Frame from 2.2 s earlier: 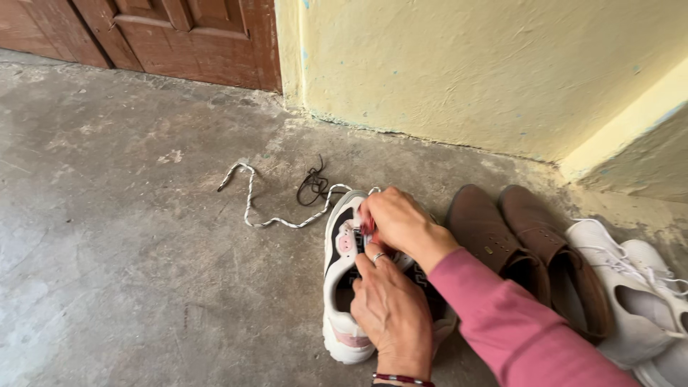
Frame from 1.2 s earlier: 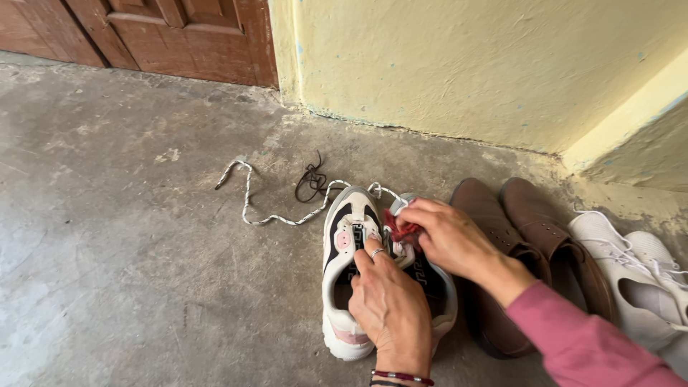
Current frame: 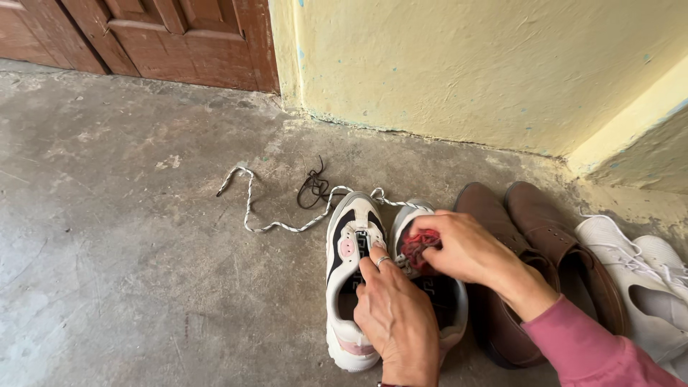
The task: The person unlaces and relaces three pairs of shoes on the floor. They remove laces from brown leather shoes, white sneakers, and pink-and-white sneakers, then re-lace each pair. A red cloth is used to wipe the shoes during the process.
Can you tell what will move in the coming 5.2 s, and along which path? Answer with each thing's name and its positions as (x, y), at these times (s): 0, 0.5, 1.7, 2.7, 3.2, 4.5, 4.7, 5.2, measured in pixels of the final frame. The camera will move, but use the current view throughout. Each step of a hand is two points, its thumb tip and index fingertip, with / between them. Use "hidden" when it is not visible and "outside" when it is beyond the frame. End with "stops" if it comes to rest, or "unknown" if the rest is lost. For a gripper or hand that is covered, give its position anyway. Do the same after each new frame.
red patterned cloth: (419, 247) (419, 245) (338, 235) (365, 197) (408, 201) (474, 323) (502, 283) (567, 226)
laced pink-and-white sneaker: (436, 286) (434, 283) (432, 281) (431, 281) (428, 275) (422, 279) (424, 279) (407, 276)
left hand: (391, 271)/(378, 254) (387, 265)/(380, 260) (394, 266)/(387, 268) (394, 268)/(385, 262) (389, 272)/(382, 267) (388, 279)/(378, 266) (389, 269)/(377, 263) (468, 297)/(459, 261)
right hand: (429, 250)/(416, 236) (428, 250)/(411, 243) (344, 249)/(332, 247) (390, 221)/(360, 208) (433, 213)/(405, 207) (470, 320)/(462, 293) (519, 282)/(506, 255) (573, 233)/(557, 207)

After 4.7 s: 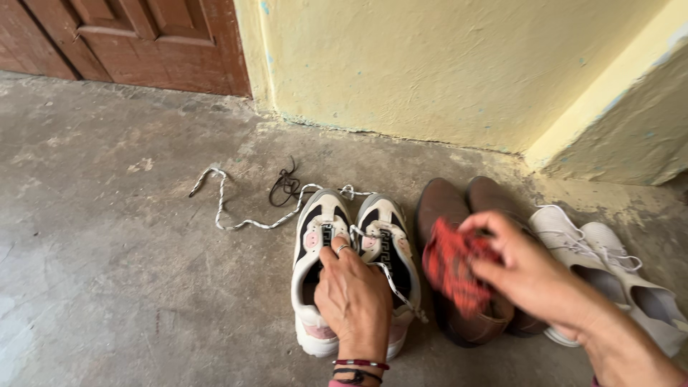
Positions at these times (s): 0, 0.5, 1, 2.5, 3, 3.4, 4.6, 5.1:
red patterned cloth: (458, 266) (510, 209) (513, 208) (400, 201) (405, 212) (410, 172) (422, 208) (466, 243)
unlaced pink-and-white sneaker: (315, 271) (309, 254) stops
laced pink-and-white sneaker: (390, 267) (379, 262) (361, 263) stops
brown leather shoe: (457, 263) (457, 263) (457, 263) (437, 248) (437, 251) (428, 243) (437, 248) (434, 244)
left hand: (354, 258)/(343, 252) (427, 280)/(419, 247) (405, 282)/(400, 266) (423, 282)/(408, 254) (423, 281)/(408, 254) (423, 282)/(409, 254) (421, 251)/(418, 270) (422, 252)/(417, 267)
right hand: (472, 263)/(461, 240) (514, 214)/(501, 191) (523, 224)/(527, 187) (423, 209)/(396, 207) (433, 224)/(414, 220) (431, 192)/(412, 175) (453, 225)/(436, 220) (477, 256)/(463, 233)

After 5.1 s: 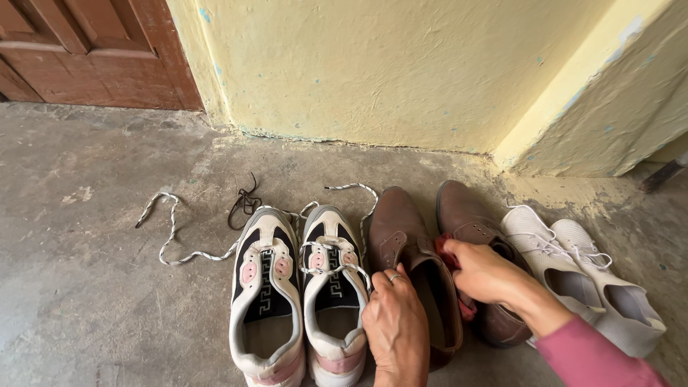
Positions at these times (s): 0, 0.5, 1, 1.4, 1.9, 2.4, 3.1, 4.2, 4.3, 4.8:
red patterned cloth: (447, 256) (371, 227) (447, 237) (513, 217) (509, 211) (426, 241) (410, 233) (424, 195) (431, 203) (454, 220)
brown leather shoe: (413, 263) (418, 279) (409, 257) (400, 276) (386, 285) (391, 285) (380, 271) stops
brown leather shoe: (482, 253) (482, 253) (482, 253) (495, 265) (468, 272) (474, 280) (471, 276) stops
left hand: (401, 274)/(397, 289) (399, 285)/(395, 278) (437, 291)/(428, 286) (472, 270)/(449, 239) (446, 287)/(422, 266) (444, 289)/(421, 273) (448, 292)/(426, 287) (444, 287)/(423, 288) stops
right hand: (460, 269)/(444, 245) (400, 236)/(375, 239) (478, 248)/(462, 236) (537, 225)/(530, 200) (542, 209)/(526, 211) (470, 252)/(438, 252) (450, 245)/(419, 240) (447, 215)/(435, 187) (449, 222)/(441, 200) (482, 249)/(472, 240)

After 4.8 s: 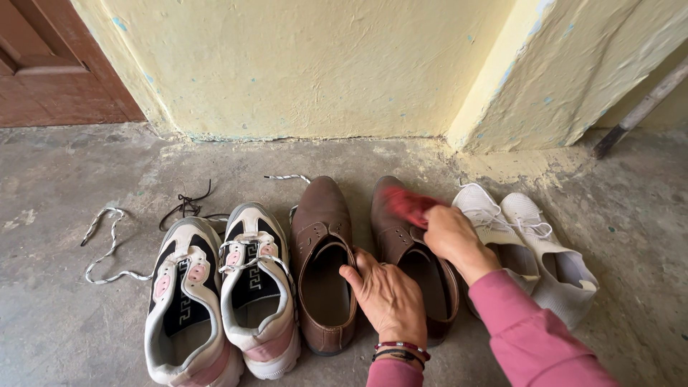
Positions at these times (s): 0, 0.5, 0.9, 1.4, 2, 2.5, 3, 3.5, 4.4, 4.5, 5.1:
red patterned cloth: (409, 205) (384, 184) (410, 209) (416, 207) (420, 223) (367, 211) (404, 212) (415, 258) (23, 356) (42, 363) (42, 363)
unlaced pink-and-white sneaker: (188, 301) (188, 301) (188, 301) (188, 301) (188, 301) (188, 301) (188, 301) (188, 301) (188, 301) (188, 301) (239, 297)
laced pink-and-white sneaker: (257, 288) (257, 288) (257, 288) (257, 288) (257, 288) (257, 288) (257, 288) (257, 288) (203, 287) (234, 302) (266, 294)
left hand: (392, 272)/(377, 278) (393, 273)/(376, 275) (395, 273)/(375, 269) (397, 273)/(375, 263) (398, 267)/(375, 247) (397, 275)/(377, 271) (394, 272)/(378, 274) (397, 267)/(375, 239) (110, 354)/(71, 319) (161, 301)/(138, 293) (225, 326)/(217, 272)
right hand: (436, 231)/(428, 223) (381, 207)/(381, 193) (412, 219)/(420, 233) (412, 221)/(421, 219) (380, 253)/(369, 248) (393, 217)/(367, 213) (427, 238)/(425, 233) (404, 236)/(406, 226) (218, 293)/(211, 261) (255, 289)/(250, 254) (329, 291)/(303, 255)

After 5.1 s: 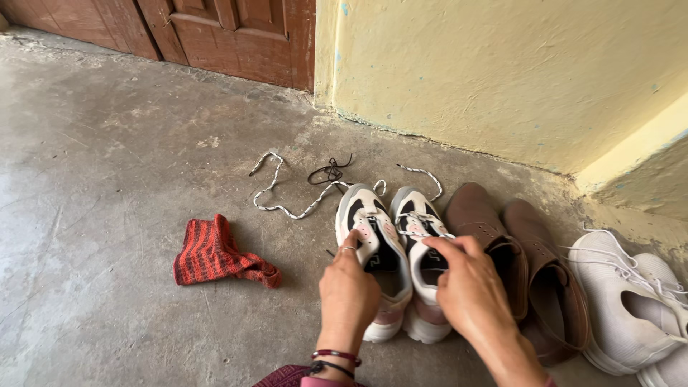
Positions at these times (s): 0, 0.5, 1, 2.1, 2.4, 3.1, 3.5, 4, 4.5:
unlaced pink-and-white sneaker: (374, 258) (381, 262) (374, 280) (375, 265) (375, 265) (375, 265) (375, 265) (372, 257) (330, 254)
laced pink-and-white sneaker: (425, 260) (425, 255) (415, 240) (415, 240) (415, 240) (415, 240) (415, 240) (431, 246) (380, 244)
white speckled shoelace: (274, 207) (274, 207) (274, 207) (303, 211) (311, 207) (433, 173) (365, 214) (340, 216) (310, 213)
left hand: (352, 279)/(350, 232) (347, 235)/(342, 233) (331, 227)/(328, 224) (308, 223)/(295, 224) (339, 208)/(348, 223) (348, 211)/(340, 202) (363, 223)/(356, 203) (383, 242)/(356, 215) (301, 225)/(296, 212)
right hand: (449, 280)/(429, 242) (443, 254)/(427, 231) (341, 217)/(336, 206) (350, 261)/(340, 246) (358, 221)/(353, 205) (486, 161)/(479, 145) (383, 222)/(380, 203) (407, 281)/(409, 234) (364, 261)/(368, 235)

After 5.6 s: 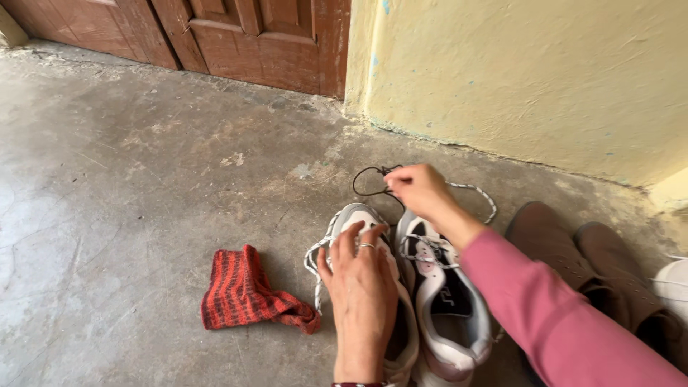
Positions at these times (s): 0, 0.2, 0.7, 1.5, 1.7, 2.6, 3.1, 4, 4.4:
unlaced pink-and-white sneaker: (387, 292) (400, 313) (400, 313) (400, 313) (400, 313) (360, 286) (312, 275) (302, 279) (302, 279)
laced pink-and-white sneaker: (443, 292) (443, 292) (443, 292) (443, 292) (443, 292) (443, 292) (469, 269) (437, 273) (437, 273)
thin dark brown shoelace: (378, 181) (417, 192) outside outside (683, 249) (572, 284) stops
thin dark brown shoelace: hidden hidden hidden hidden hidden hidden (367, 253) (381, 221) (387, 206)
left hand: (378, 251)/(378, 224) (399, 251)/(376, 200) (554, 271)/(555, 253) (413, 218)/(409, 210) (384, 221)/(377, 215) (338, 313)/(330, 256) (271, 290)/(272, 254) (366, 249)/(360, 228) (373, 215)/(372, 207)
right hand: (392, 184)/(388, 181) (434, 202)/(419, 200) (648, 299)/(609, 271) outside outside (490, 320)/(491, 275) (508, 266)/(502, 247) (487, 291)/(493, 266) (529, 287)/(530, 262)

